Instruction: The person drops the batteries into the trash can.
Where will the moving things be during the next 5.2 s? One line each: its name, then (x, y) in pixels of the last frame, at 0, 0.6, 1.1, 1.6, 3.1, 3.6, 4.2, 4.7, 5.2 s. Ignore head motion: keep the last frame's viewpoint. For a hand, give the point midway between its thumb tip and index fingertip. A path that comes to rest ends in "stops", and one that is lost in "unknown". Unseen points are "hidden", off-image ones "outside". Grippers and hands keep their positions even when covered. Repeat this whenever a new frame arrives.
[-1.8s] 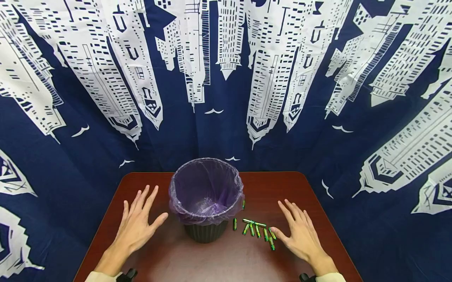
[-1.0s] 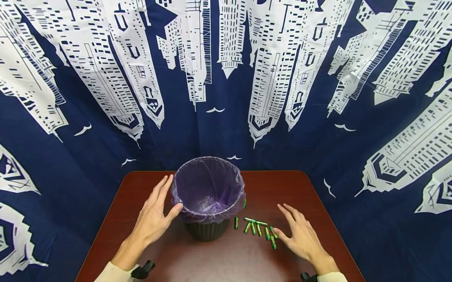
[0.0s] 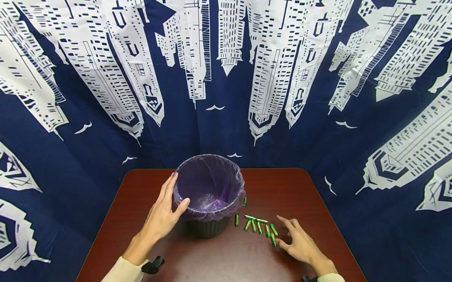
green and gold battery: (273, 240) (273, 240) (273, 240) (273, 240) (273, 229) (267, 209) (257, 179) (239, 167) (221, 165)
right hand: (281, 228) (278, 235) (276, 236) (276, 241) (277, 231) (271, 210) (262, 181) (244, 169) (226, 166)

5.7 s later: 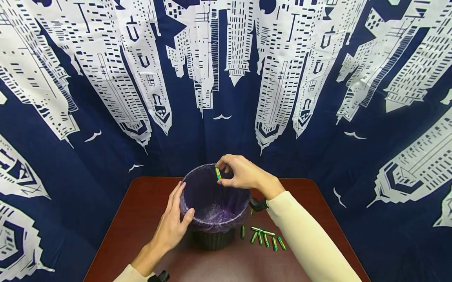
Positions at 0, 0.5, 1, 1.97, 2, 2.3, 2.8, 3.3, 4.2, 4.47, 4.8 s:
green and gold battery: (218, 174) (216, 178) (212, 181) (216, 216) stops
right hand: (223, 176) (221, 180) (216, 182) (228, 180) (229, 181) (237, 179) (251, 182) (263, 190) (272, 214) (275, 223) (278, 234)

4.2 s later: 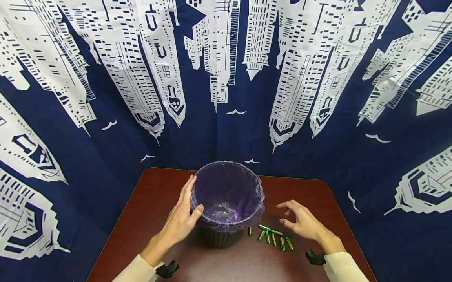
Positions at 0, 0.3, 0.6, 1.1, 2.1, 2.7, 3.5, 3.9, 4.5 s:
green and gold battery: (290, 244) (290, 244) (290, 244) (290, 244) (290, 242) (292, 237) (291, 221) (286, 209) (278, 188)
right hand: (283, 214) (285, 223) (289, 235) (292, 242) (294, 241) (296, 239) (294, 221) (290, 209) (283, 190)

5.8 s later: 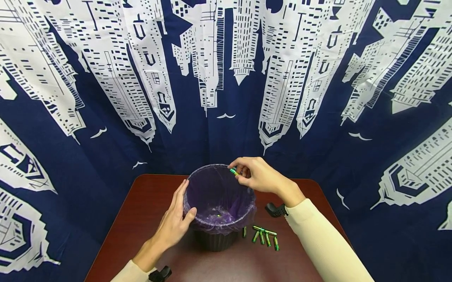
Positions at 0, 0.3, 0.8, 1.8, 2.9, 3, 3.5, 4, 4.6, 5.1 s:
green and gold battery: (234, 172) (227, 169) (219, 170) (225, 214) stops
right hand: (238, 173) (230, 171) (222, 171) (224, 169) (241, 171) (243, 172) (255, 176) (264, 184) (270, 198) (273, 212)

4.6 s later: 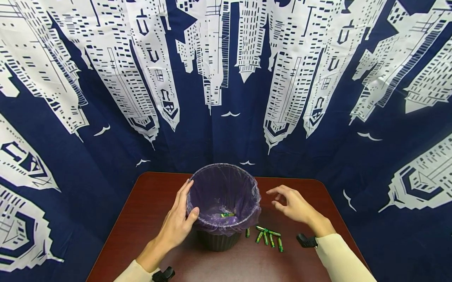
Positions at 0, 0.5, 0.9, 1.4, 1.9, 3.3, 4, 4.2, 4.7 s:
green and gold battery: (280, 244) (280, 244) (280, 244) (280, 244) (280, 244) (279, 242) (278, 232) (276, 227) (274, 215)
right hand: (275, 199) (277, 213) (278, 226) (283, 240) (284, 245) (283, 244) (281, 232) (279, 228) (278, 215)

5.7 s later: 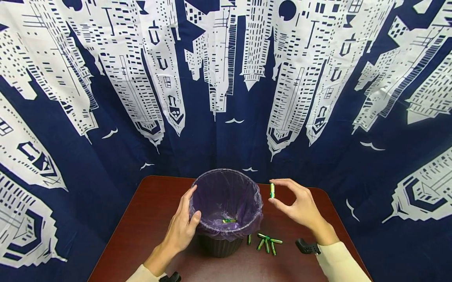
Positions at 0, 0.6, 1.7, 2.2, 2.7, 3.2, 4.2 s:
green and gold battery: (273, 190) (256, 183) (231, 172) (222, 173) (218, 189) (214, 223) (214, 223)
right hand: (276, 191) (259, 184) (234, 174) (226, 175) (224, 176) (230, 176) (252, 179)

